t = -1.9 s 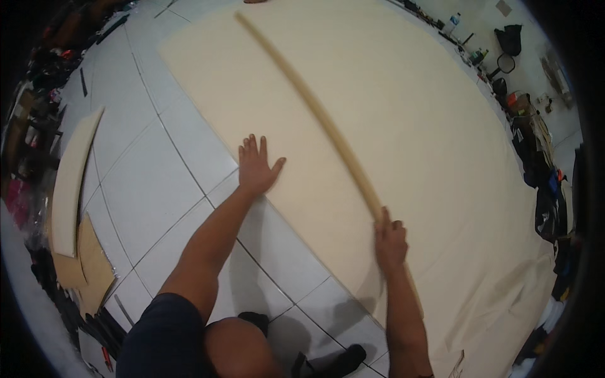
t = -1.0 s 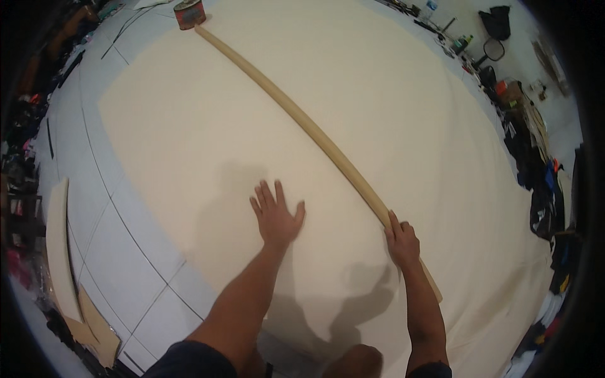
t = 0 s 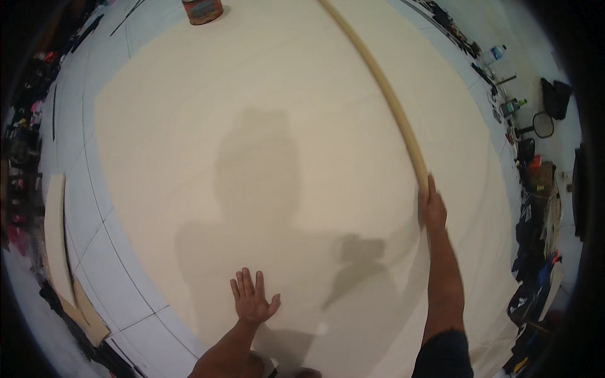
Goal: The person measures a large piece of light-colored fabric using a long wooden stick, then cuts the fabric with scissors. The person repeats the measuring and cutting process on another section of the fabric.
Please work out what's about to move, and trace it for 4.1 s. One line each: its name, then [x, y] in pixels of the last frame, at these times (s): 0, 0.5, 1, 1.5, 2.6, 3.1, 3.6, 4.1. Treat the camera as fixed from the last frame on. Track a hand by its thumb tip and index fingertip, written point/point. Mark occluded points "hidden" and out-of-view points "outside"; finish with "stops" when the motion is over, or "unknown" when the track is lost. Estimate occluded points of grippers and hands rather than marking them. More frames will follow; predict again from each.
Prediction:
long tan stick: [408, 137] [338, 170] [317, 233] [462, 269] [473, 298] [423, 246] [467, 295] [447, 318]
left hand: [276, 296]/[257, 273] [275, 293]/[257, 271] [265, 291]/[247, 268] [262, 287]/[246, 264] [414, 261]/[418, 238] [408, 261]/[413, 237] stops
right hand: [423, 191]/[432, 175] [357, 307]/[371, 294] [323, 320]/[338, 308] [446, 293]/[456, 292] [466, 304]/[474, 302] [392, 332]/[401, 325] [463, 299]/[469, 298] [436, 330]/[444, 329]

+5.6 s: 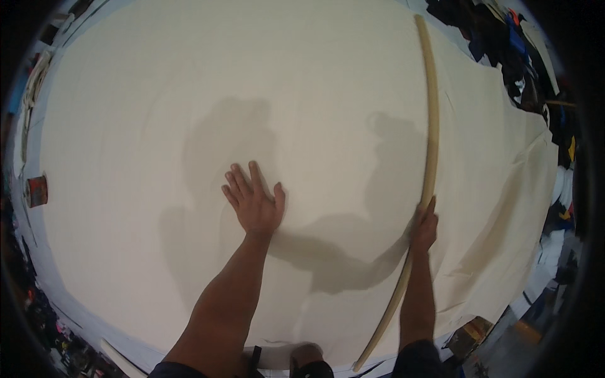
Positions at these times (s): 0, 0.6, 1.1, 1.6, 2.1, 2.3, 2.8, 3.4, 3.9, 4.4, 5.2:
long tan stick: [430, 184] [429, 205] [223, 238] [211, 287] [206, 311] [210, 331] [216, 330] [205, 330] stops
large cream fabric sheet: [298, 156] [298, 156] [298, 156] [298, 156] [298, 156] [298, 156] [298, 156] [343, 327] [371, 342] [339, 351] [260, 313]
left hand: [276, 187]/[250, 164] [258, 209]/[240, 183] [198, 333]/[179, 334] [196, 330]/[178, 329] [187, 339]/[174, 338] [198, 354]/[189, 349] [188, 343]/[183, 340] [208, 346]/[192, 346] [215, 333]/[195, 330] [220, 341]/[198, 336] [203, 330]/[199, 321]
right hand: [419, 210]/[433, 198] [409, 251]/[423, 240] [242, 284]/[236, 270] [244, 328]/[236, 319] [219, 341]/[209, 335] [225, 356]/[216, 352] [316, 363]/[311, 353] [372, 345]/[371, 339] [357, 344]/[357, 343] [359, 351]/[359, 352] [344, 349]/[357, 341]

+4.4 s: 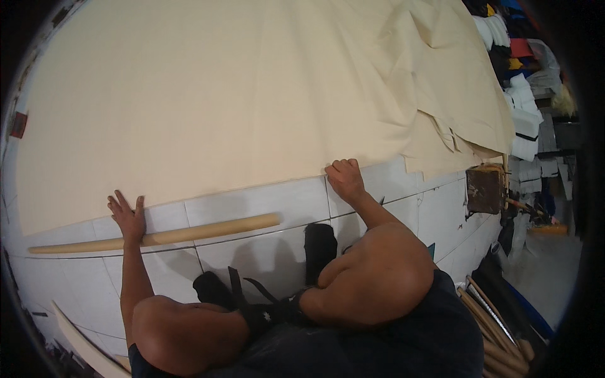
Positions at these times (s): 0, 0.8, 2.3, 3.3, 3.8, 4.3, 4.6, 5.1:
long tan stick: [144, 240] [144, 240] [103, 254] stops
black scissors: [382, 201] [382, 201] hidden [354, 238] [342, 223] [340, 220] [338, 198] [333, 194]
large cream fabric sheet: [255, 80] [166, 62] [106, 92] [106, 92] [106, 92] [297, 52] [291, 85] [289, 89]
left hand: [139, 198]/[116, 191] [124, 190]/[127, 198] [181, 247]/[168, 232] [281, 172]/[284, 142] [296, 180]/[302, 166] [302, 180]/[306, 171] [311, 180]/[313, 166] [317, 177]/[319, 168]
right hand: [330, 174]/[331, 175] [310, 184]/[317, 155] [315, 214]/[326, 196] [344, 260]/[345, 253] [332, 249]/[331, 244] [332, 233]/[331, 235] [330, 222]/[329, 227] [326, 221]/[328, 227]

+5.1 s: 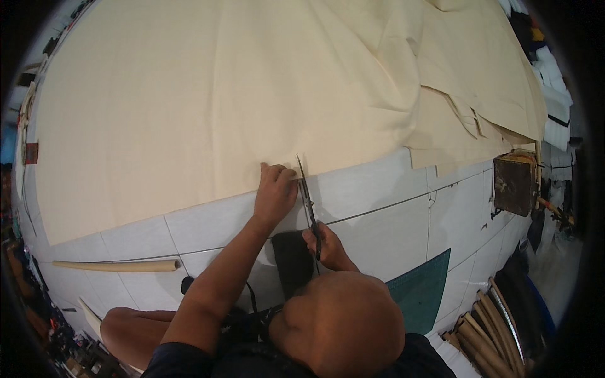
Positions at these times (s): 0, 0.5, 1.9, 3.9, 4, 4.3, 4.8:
black scissors: [309, 203] [305, 201] [303, 189] [287, 126] [287, 126] [283, 109] [278, 92]
large cream fabric sheet: [265, 80] [262, 81] [258, 86] [257, 55] [256, 55] [257, 54] [257, 45]
left hand: [293, 183]/[293, 173] [293, 182]/[294, 177] [292, 185]/[293, 181] [288, 212]/[289, 180] stops
right hand: [305, 232]/[310, 237] [300, 229]/[306, 235] [301, 220]/[307, 226] [280, 145]/[292, 160] [280, 145]/[292, 160] [275, 125]/[287, 144] [271, 105]/[283, 125]

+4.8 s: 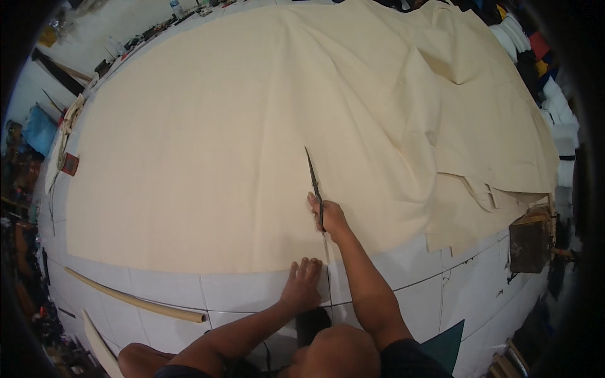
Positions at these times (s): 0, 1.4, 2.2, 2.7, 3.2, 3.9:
black scissors: [315, 185] [305, 136] [301, 104] [300, 95] [293, 94] [298, 100]
large cream fabric sheet: [298, 132] [294, 139] [290, 141] [289, 145] [291, 133] [291, 133]
left hand: [314, 291]/[317, 262] [322, 285]/[329, 261] [323, 288]/[330, 264] [322, 288]/[328, 269] [295, 140]/[277, 119] [296, 151]/[278, 132]
right hand: [309, 197]/[317, 215] [297, 141]/[305, 161] [291, 109]/[299, 127] [289, 94]/[297, 112] [287, 99]/[295, 113] [294, 107]/[299, 122]

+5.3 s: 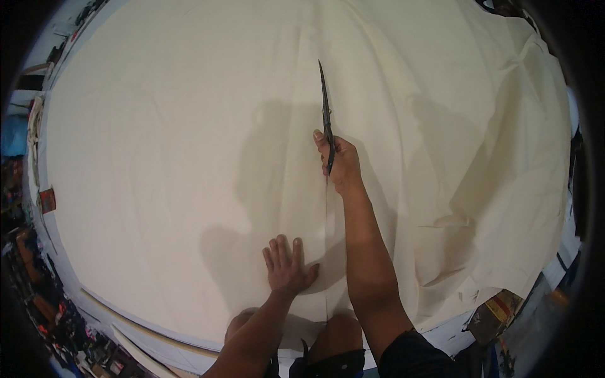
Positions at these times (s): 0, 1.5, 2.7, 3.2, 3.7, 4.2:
black scissors: [327, 112] [314, 67] [311, 22] outside outside outside
left hand: [313, 266]/[294, 240] [295, 76]/[271, 56] [305, 91]/[277, 67] [306, 93]/[279, 69] stops
right hand: [313, 132]/[321, 152] [304, 82]/[313, 104] [303, 27]/[308, 51] [299, 4]/[306, 24] outside/[303, 8] outside

